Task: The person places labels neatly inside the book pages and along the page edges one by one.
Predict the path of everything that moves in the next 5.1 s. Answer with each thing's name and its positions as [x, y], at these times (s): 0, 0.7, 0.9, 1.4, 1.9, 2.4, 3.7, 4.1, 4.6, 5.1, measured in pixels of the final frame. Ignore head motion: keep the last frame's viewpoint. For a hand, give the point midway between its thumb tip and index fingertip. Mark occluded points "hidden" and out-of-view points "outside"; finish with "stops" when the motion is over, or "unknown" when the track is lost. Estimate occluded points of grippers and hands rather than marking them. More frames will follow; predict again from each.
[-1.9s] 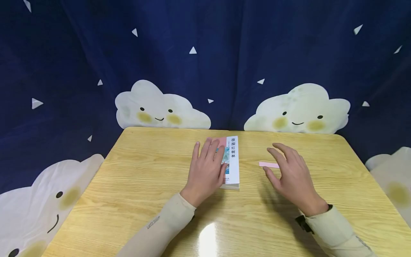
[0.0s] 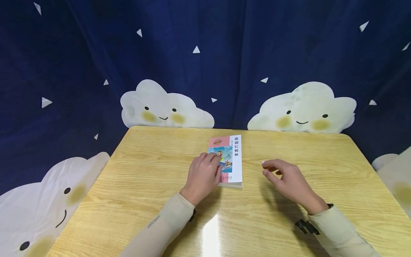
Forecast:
left hand: [223, 161] [230, 166] [231, 165] [236, 163] [240, 168] [238, 168] [239, 167] [238, 167] [239, 166] [242, 165]
right hand: [264, 168] [262, 168] [263, 168] [264, 169] [266, 169] [266, 169] [268, 170] [269, 170] [270, 172] [273, 170]

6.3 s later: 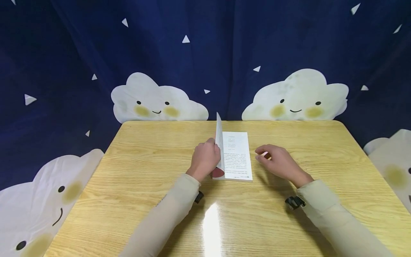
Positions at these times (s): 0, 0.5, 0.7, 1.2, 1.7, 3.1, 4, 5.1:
paperback book with pink illustrated cover: [226, 155] [219, 154] [218, 154] [222, 156] stops
left hand: [217, 146] [196, 149] [191, 152] [193, 158] [194, 160] [217, 160] stops
right hand: [257, 154] [232, 154] [229, 160] [236, 165] [224, 152] [220, 155] [220, 156] [275, 139]

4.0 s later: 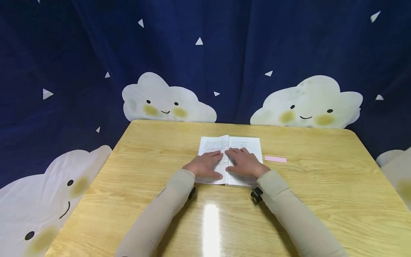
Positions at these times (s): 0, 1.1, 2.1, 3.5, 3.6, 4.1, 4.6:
right hand: [227, 159] [284, 144] [283, 145] [279, 158] [280, 158] [286, 157] [287, 158]

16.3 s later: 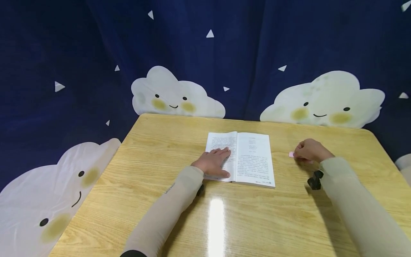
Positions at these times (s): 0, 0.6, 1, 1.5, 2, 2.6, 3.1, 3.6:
single pink sticky label: [292, 154] [291, 153] [283, 148] [274, 144] [271, 142] [267, 141] stops
right hand: [297, 157] [295, 155] [286, 149] [277, 144] [274, 143] [270, 138] stops

